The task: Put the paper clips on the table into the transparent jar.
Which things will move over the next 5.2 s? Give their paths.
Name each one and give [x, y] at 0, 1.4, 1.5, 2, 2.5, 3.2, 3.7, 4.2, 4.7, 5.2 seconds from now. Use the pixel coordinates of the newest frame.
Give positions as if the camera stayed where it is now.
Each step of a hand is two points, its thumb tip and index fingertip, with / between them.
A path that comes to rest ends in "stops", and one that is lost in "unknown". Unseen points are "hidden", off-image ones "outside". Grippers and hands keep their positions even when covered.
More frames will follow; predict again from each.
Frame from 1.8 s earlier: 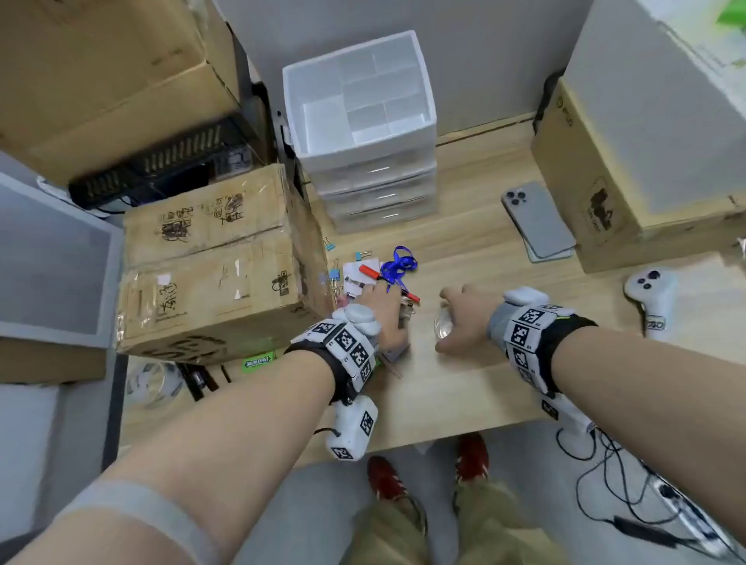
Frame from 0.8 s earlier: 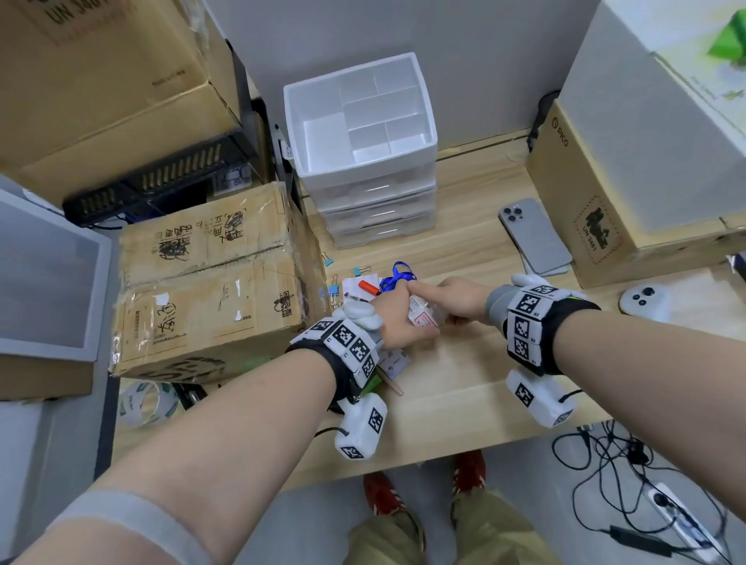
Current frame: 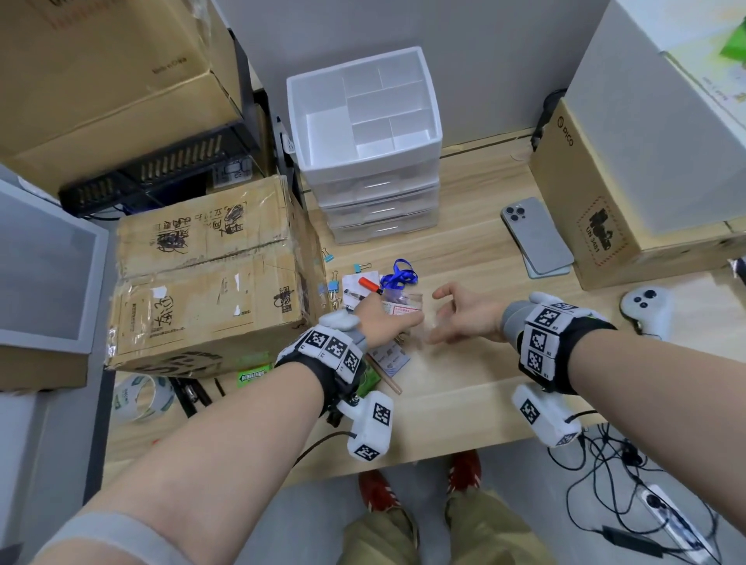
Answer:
transparent plastic jar: [402, 306] [304, 379] [303, 378] [309, 376] [303, 377] [312, 371] [334, 364] [329, 376] [318, 383] [318, 380]
blue binder clip: hidden [349, 336] [349, 336] [346, 332] [349, 326] [353, 317] [341, 326] [334, 367] hidden hidden
left hand: [423, 315]/[414, 314] [323, 398]/[318, 385] [321, 397]/[314, 385] [323, 395]/[318, 377] [315, 396]/[303, 386] [323, 389]/[314, 370] [349, 392]/[345, 363] [340, 406]/[338, 367] [330, 406]/[323, 370] [328, 407]/[323, 369]
right hand: [427, 342]/[432, 301] [365, 326]/[357, 323] [371, 326]/[363, 322] [353, 345]/[343, 326] [343, 344]/[340, 322] [354, 326]/[355, 326] [338, 346]/[338, 340] [340, 352]/[326, 353] [386, 333]/[374, 333] [404, 332]/[391, 325]

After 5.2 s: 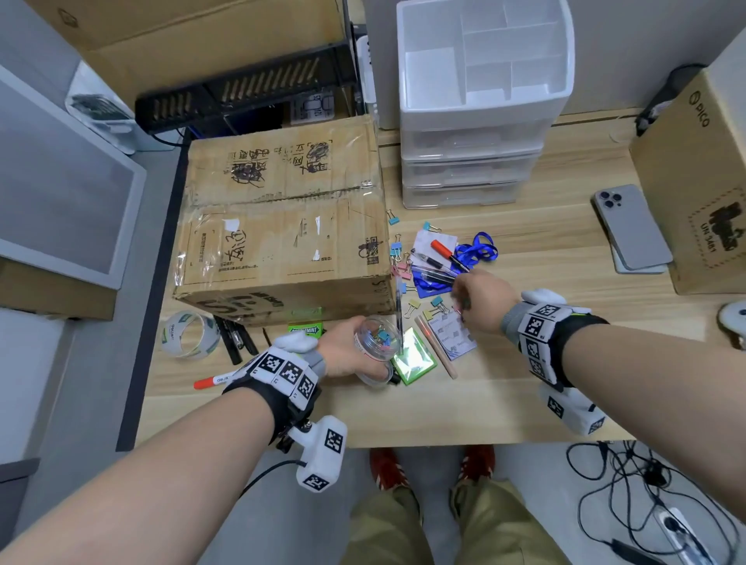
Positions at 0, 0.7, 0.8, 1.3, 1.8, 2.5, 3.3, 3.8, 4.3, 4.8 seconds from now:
transparent plastic jar: [378, 346] [393, 344] [393, 344] [392, 344] [389, 343] [392, 342] [380, 351] [381, 348] [383, 343] [387, 341]
teal binder clip: [437, 302] [437, 302] [437, 302] [437, 302] [437, 302] [434, 302] [430, 302] [431, 307] [417, 304] [391, 329]
left hand: [387, 375]/[381, 336] [402, 372]/[397, 332] [401, 372]/[396, 333] [400, 371]/[395, 331] [398, 372]/[393, 334] [400, 367]/[394, 333] [391, 381]/[389, 342] [393, 375]/[388, 336] [394, 372]/[387, 336] [393, 368]/[389, 334]
right hand: [472, 310]/[457, 300] [476, 314]/[467, 310] [478, 315]/[472, 313] [462, 304]/[464, 303] [456, 306]/[458, 298] [425, 311]/[423, 305] [432, 314]/[430, 296] [434, 316]/[430, 305] [420, 310]/[415, 303] [395, 315]/[396, 318]

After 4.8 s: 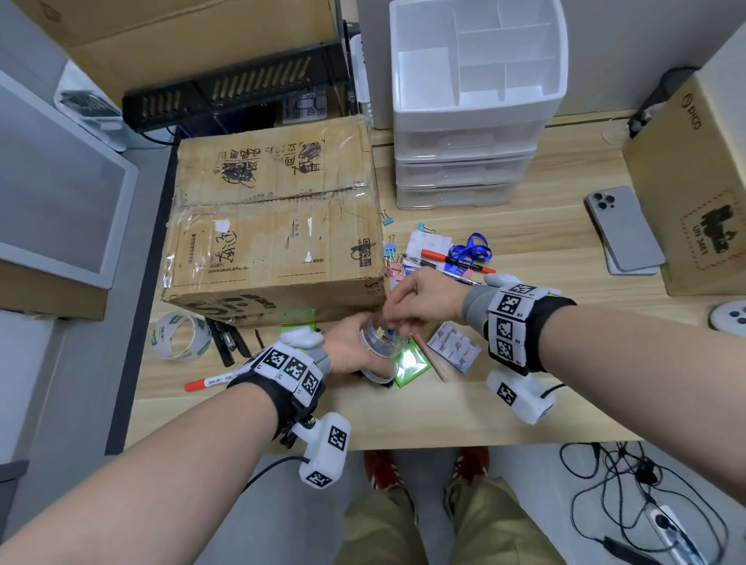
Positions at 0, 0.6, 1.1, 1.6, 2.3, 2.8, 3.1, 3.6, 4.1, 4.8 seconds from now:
transparent plastic jar: [381, 343] [372, 343] [373, 340] [364, 340] [362, 339] [366, 339] [370, 340] [383, 338] [378, 340] [364, 339]
pink binder clip: [396, 271] [396, 271] [396, 271] [398, 273] [400, 280] [401, 285] [402, 288] [394, 305] [379, 337] hidden
left hand: [388, 369]/[384, 335] [383, 374]/[376, 336] [384, 369]/[376, 333] [375, 367]/[367, 328] [372, 362]/[364, 324] [373, 363]/[368, 324] [379, 365]/[375, 327] [400, 371]/[391, 331] [389, 375]/[383, 330] [373, 366]/[367, 325]
right hand: [389, 316]/[391, 319] [420, 311]/[410, 310] [390, 328]/[391, 320] [412, 287]/[400, 264] [400, 279]/[393, 270] [407, 287]/[404, 287] [397, 282]/[411, 284] [407, 306]/[396, 308] [419, 292]/[410, 292] [413, 279]/[398, 262]

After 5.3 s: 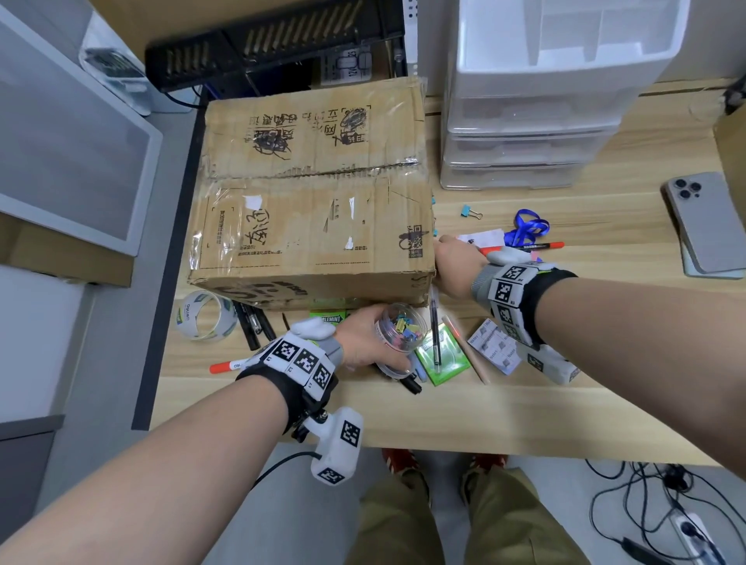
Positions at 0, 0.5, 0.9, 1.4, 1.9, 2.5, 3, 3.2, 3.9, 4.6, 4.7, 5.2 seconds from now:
transparent plastic jar: [400, 333] [403, 335] [413, 335] stops
left hand: [408, 360]/[402, 316] [413, 366]/[406, 321] [424, 373]/[418, 328] [437, 369]/[431, 327] [429, 372]/[424, 324] [429, 371]/[425, 325] [430, 371]/[424, 322] stops
right hand: [434, 272]/[430, 257] [439, 281]/[442, 276] [453, 290]/[448, 284] [440, 314]/[426, 315] [473, 243]/[464, 238] [463, 222]/[462, 220] [424, 243]/[425, 206] [429, 238]/[429, 217] [430, 247]/[437, 231] [438, 250]/[436, 241] stops

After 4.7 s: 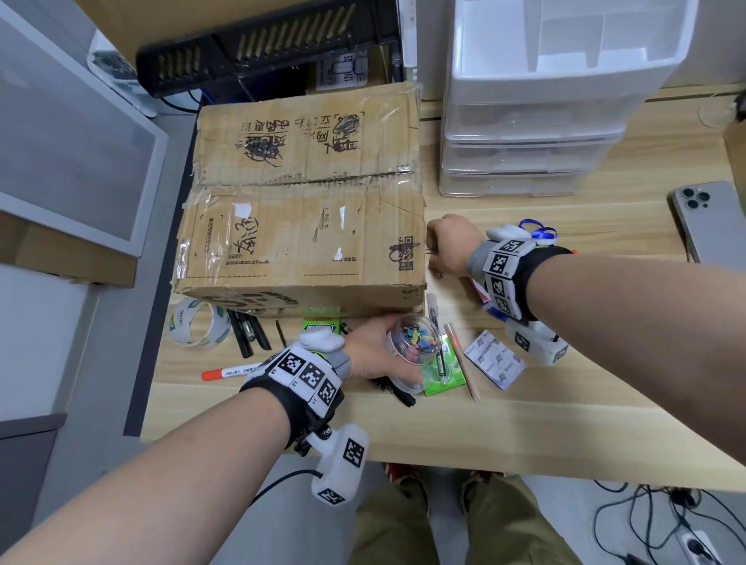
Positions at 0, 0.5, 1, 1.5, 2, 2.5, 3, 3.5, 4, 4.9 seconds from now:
transparent plastic jar: [414, 343] [412, 345] [450, 347] [472, 343] [484, 339] [475, 340] [483, 335] [487, 340] [498, 345] [512, 342]
teal binder clip: [431, 250] [431, 250] [467, 278] [490, 331] hidden hidden hidden hidden hidden hidden
left hand: [423, 381]/[417, 328] [425, 384]/[416, 331] [466, 383]/[452, 322] [492, 384]/[479, 338] [486, 381]/[488, 323] [483, 382]/[473, 316] [489, 375]/[481, 315] [490, 382]/[483, 323] [514, 389]/[500, 326] [518, 391]/[501, 332]
right hand: [438, 259]/[435, 248] [436, 259]/[437, 252] [465, 277]/[461, 268] [478, 335]/[475, 322] [523, 279]/[520, 295] [556, 285]/[539, 273] [551, 278]/[547, 282] [557, 291]/[561, 283] [508, 316]/[510, 319] [517, 310]/[508, 326]

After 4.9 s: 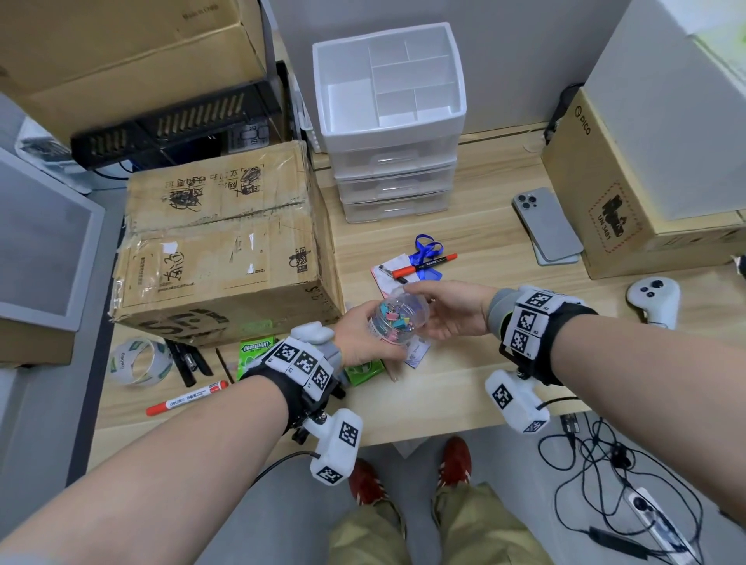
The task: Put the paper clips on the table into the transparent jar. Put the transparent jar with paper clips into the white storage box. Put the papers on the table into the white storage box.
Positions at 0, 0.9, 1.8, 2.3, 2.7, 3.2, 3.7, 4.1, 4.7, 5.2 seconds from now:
transparent plastic jar: [397, 318] [398, 339] [387, 139] [344, 96] [339, 97] [343, 80] [348, 85] stops
left hand: [410, 356]/[398, 318] [413, 369]/[403, 352] [402, 169]/[376, 142] [351, 155]/[328, 116] [339, 145]/[326, 122] [342, 149]/[329, 121] [365, 156]/[347, 138] [402, 254]/[410, 246] [387, 288]/[378, 280] [397, 297]/[383, 272]
right hand: [400, 295]/[401, 311] [390, 350]/[397, 329] [370, 129]/[397, 108] [336, 100]/[342, 67] [342, 111]/[349, 107] [339, 104]/[339, 76] [376, 131]/[366, 109] [412, 254]/[418, 252] [423, 364]/[413, 337] [443, 366]/[430, 339]

